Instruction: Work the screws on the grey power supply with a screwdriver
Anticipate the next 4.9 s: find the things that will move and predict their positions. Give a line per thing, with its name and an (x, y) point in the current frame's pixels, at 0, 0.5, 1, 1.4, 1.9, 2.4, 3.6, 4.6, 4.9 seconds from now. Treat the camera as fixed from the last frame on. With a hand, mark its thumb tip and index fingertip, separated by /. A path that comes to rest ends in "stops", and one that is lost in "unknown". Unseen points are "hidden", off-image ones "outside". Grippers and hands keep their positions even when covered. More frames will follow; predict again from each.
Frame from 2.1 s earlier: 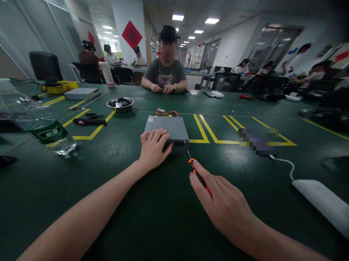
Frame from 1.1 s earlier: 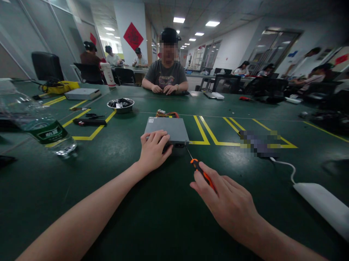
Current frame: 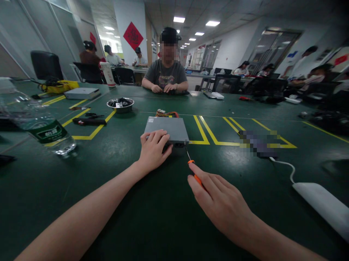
right hand: (199, 186)/(189, 179) (195, 189)/(188, 181) (193, 194)/(185, 187) (197, 188)/(191, 183) (197, 188)/(192, 184) (197, 188)/(189, 184) (203, 188)/(193, 179) (197, 186)/(199, 178) (197, 180)/(198, 179)

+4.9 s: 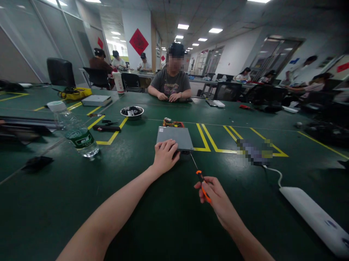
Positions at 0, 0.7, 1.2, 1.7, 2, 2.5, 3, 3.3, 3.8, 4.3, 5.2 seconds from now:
orange and black screwdriver: (201, 179) (202, 193) (201, 192) (201, 188) (199, 188) (200, 189) (198, 189) (200, 194) (189, 190) (188, 188) (191, 187)
left hand: (179, 153)/(179, 147) (179, 160)/(180, 154) (180, 160)/(180, 154) (179, 159)/(181, 152) (179, 158)/(180, 152) (189, 160)/(183, 151) (189, 159)/(181, 151) (189, 159)/(181, 151) (176, 159)/(176, 147) (176, 159)/(175, 147) (177, 161)/(181, 147)
right hand: (201, 182)/(201, 181) (198, 184)/(196, 188) (199, 183)/(198, 188) (198, 177)/(197, 183) (199, 177)/(192, 182) (200, 179)/(194, 185) (199, 179)/(193, 185) (199, 183)/(193, 190) (189, 180)/(183, 187) (188, 179)/(182, 186) (191, 178)/(186, 181)

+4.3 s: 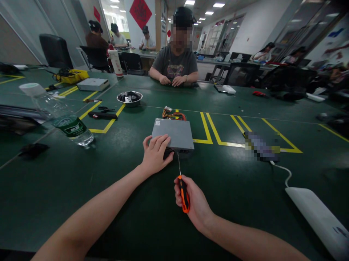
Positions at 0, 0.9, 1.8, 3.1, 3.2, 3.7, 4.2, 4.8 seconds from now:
right hand: (183, 175)/(176, 182) (185, 175)/(180, 177) (185, 175)/(178, 180) (181, 180)/(181, 182) (183, 178)/(180, 182) (181, 180)/(180, 183) stops

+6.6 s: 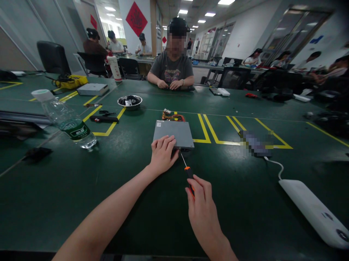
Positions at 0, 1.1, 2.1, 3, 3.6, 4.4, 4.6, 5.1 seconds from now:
orange and black screwdriver: (189, 175) (190, 177) (203, 181) (204, 179) (196, 179) (205, 177) (200, 180) (200, 180)
right hand: (189, 190)/(185, 180) (190, 189)/(188, 178) (205, 194)/(205, 184) (206, 191)/(206, 181) (195, 194)/(195, 182) (207, 192)/(206, 180) (198, 194)/(200, 182) (199, 193)/(201, 180)

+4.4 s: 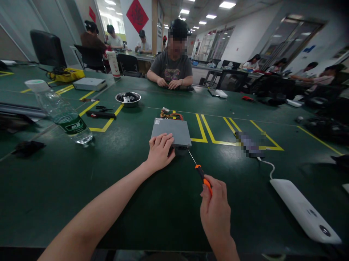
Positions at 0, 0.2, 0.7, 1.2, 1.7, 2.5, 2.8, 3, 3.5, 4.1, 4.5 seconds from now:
orange and black screwdriver: (201, 173) (196, 176) (196, 176) (197, 175) (196, 175) (198, 175) (198, 175) (197, 176) (195, 180) (189, 175) (191, 174)
right hand: (203, 187)/(202, 177) (194, 190)/(196, 178) (195, 189)/(197, 177) (196, 188)/(198, 177) (195, 188)/(198, 175) (199, 187)/(199, 176) (199, 187)/(198, 175) (197, 188)/(195, 175) (195, 192)/(192, 180) (190, 186)/(186, 175) (194, 185)/(191, 174)

